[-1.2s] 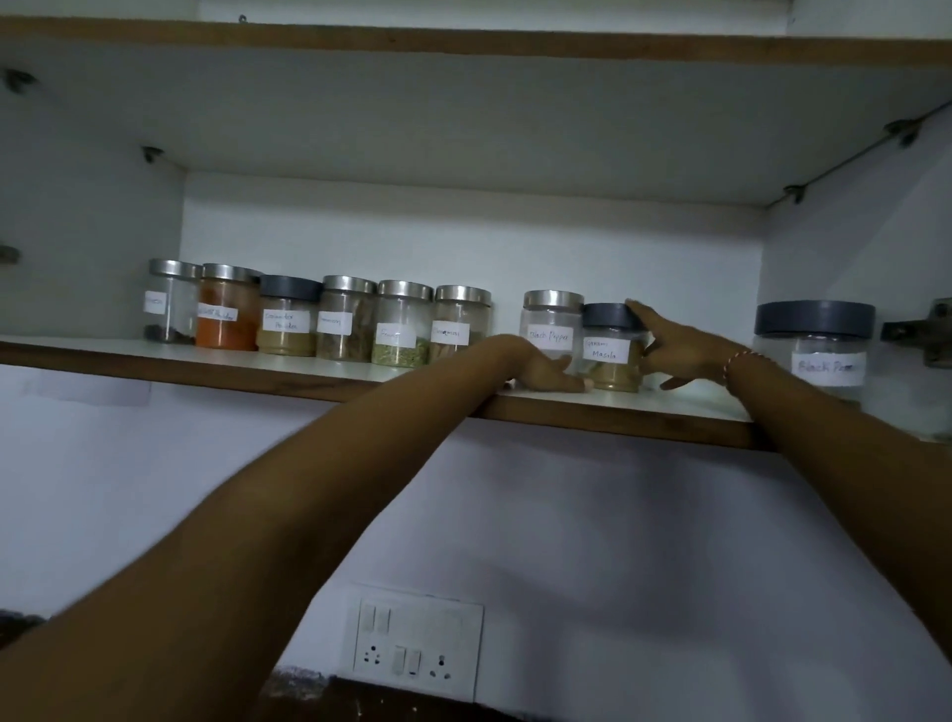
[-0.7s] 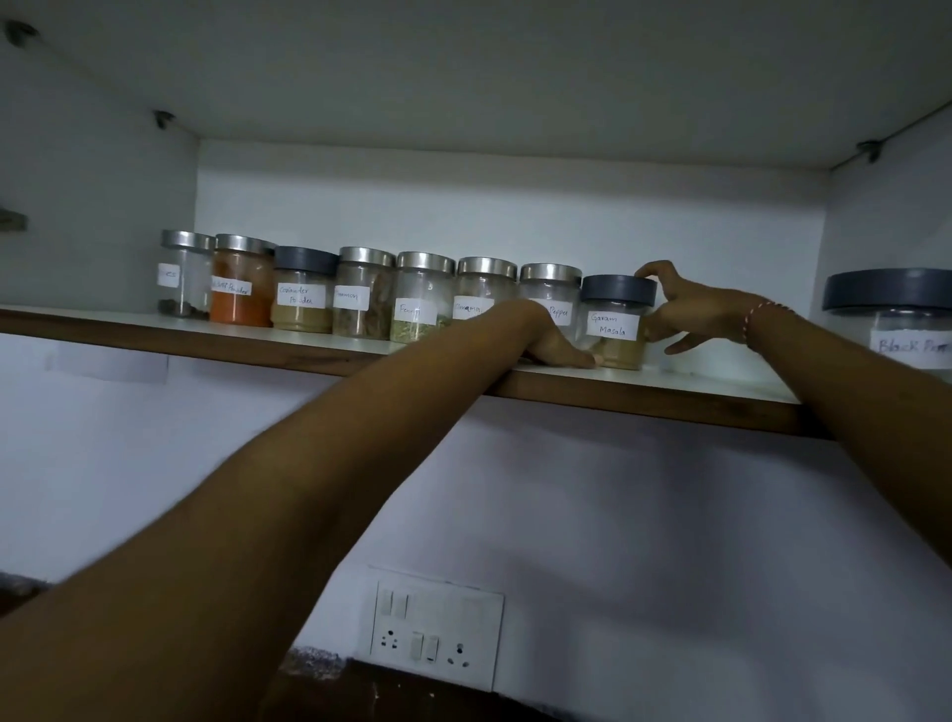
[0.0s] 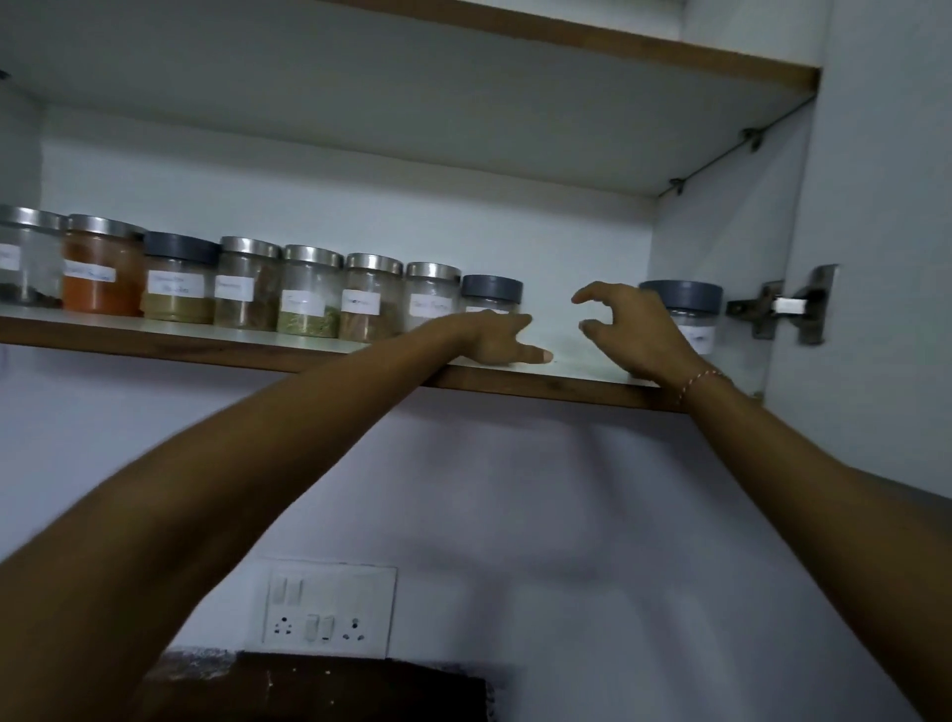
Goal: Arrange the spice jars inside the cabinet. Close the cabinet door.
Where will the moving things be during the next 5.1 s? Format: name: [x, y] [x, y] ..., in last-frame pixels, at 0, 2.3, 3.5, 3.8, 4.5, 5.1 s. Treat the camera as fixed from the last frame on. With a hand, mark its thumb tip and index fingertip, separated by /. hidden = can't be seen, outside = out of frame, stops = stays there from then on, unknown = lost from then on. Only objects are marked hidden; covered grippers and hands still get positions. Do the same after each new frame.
grey-lidded black pepper jar: [683, 322] [556, 325] stops
left hand: [550, 349]/[526, 316] [531, 362]/[536, 364] outside unknown
right hand: [583, 317]/[572, 292] [594, 354]/[586, 337] [92, 276]/[132, 171] outside unknown

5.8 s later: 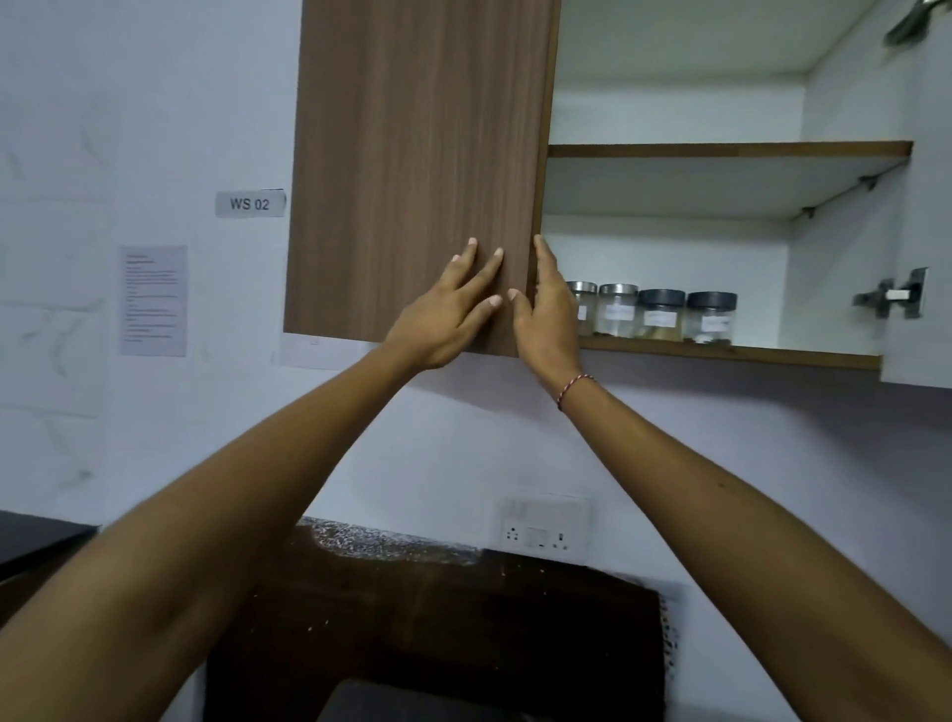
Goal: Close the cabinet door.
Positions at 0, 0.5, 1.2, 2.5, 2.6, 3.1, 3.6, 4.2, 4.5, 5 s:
lighter wood-grain cabinet door: [421, 171] [418, 198] [413, 225] hidden hidden hidden hidden [408, 250] stops
darker wood-grain cabinet door: [925, 208] [925, 208] [925, 208] [925, 208] [925, 208] outside outside outside [830, 174] [774, 174]
left hand: [496, 293]/[494, 245] [493, 358]/[497, 295] [482, 373]/[499, 319] outside outside outside outside [910, 241]/[894, 204] [698, 272]/[694, 258] [601, 311]/[596, 293]
right hand: [516, 288]/[542, 232] [541, 319]/[537, 271] [540, 363]/[532, 317] outside unknown

